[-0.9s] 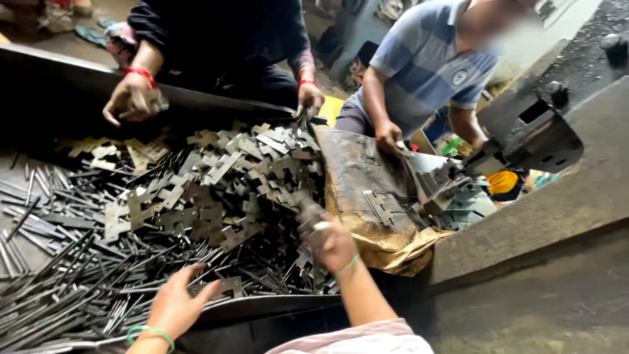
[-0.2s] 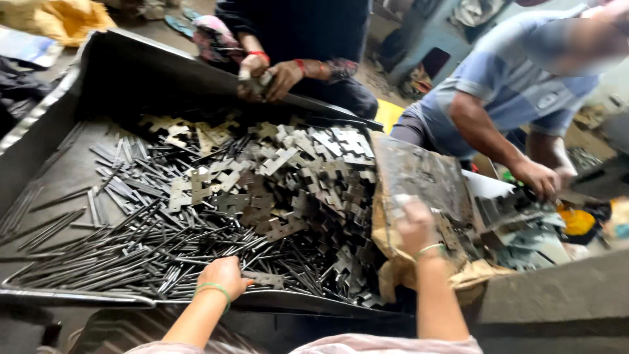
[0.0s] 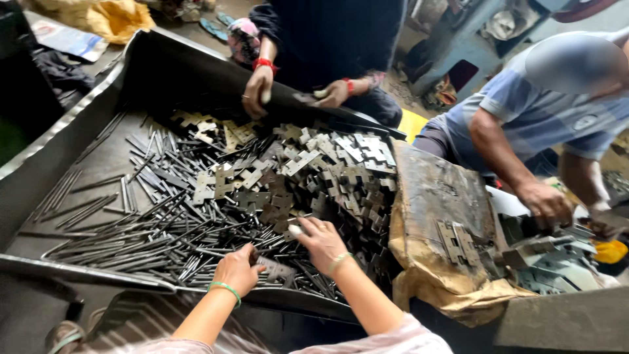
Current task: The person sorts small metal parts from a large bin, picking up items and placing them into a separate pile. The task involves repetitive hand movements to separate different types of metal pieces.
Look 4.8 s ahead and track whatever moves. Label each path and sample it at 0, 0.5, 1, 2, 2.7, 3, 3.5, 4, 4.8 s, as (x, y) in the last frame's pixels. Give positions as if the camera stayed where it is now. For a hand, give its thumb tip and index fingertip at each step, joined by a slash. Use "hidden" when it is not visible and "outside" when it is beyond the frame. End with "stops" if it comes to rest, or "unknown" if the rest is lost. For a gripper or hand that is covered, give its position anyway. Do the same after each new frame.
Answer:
notched metal hinge leaf: (273, 268) (262, 268) (174, 252) (268, 269) (284, 244) (294, 245) (407, 220) (414, 232) (433, 261)
notched metal hinge leaf: hidden (329, 225) (309, 271) (266, 255) (286, 235) (296, 235) (410, 217) (418, 230) (437, 261)
long bent metal rod: (98, 264) (98, 264) (98, 264) (98, 264) (98, 264) (98, 264) (98, 264) (98, 264) (120, 256)
left hand: (264, 265)/(253, 255) (252, 262)/(252, 254) (189, 260)/(182, 220) (263, 258)/(282, 257) (289, 272)/(285, 258) (286, 269)/(283, 252) (238, 281)/(237, 261) (2, 315)/(2, 305) outside/(0, 308)
right hand: (319, 243)/(301, 225) (344, 229)/(336, 216) (320, 273)/(316, 260) (286, 274)/(283, 259) (309, 269)/(300, 252) (313, 265)/(307, 248) (407, 235)/(410, 228) (417, 215)/(424, 204) (168, 295)/(140, 257)

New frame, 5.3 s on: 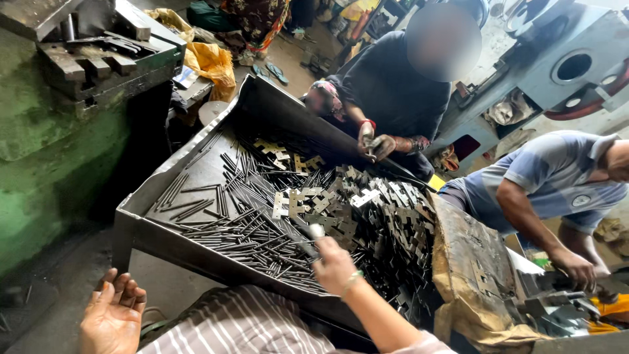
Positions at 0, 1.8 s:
long bent metal rod: (305, 234) (445, 340)
left hand: (106, 285)/(113, 274) (90, 263)/(106, 247)
right hand: (319, 257)/(316, 236) outside

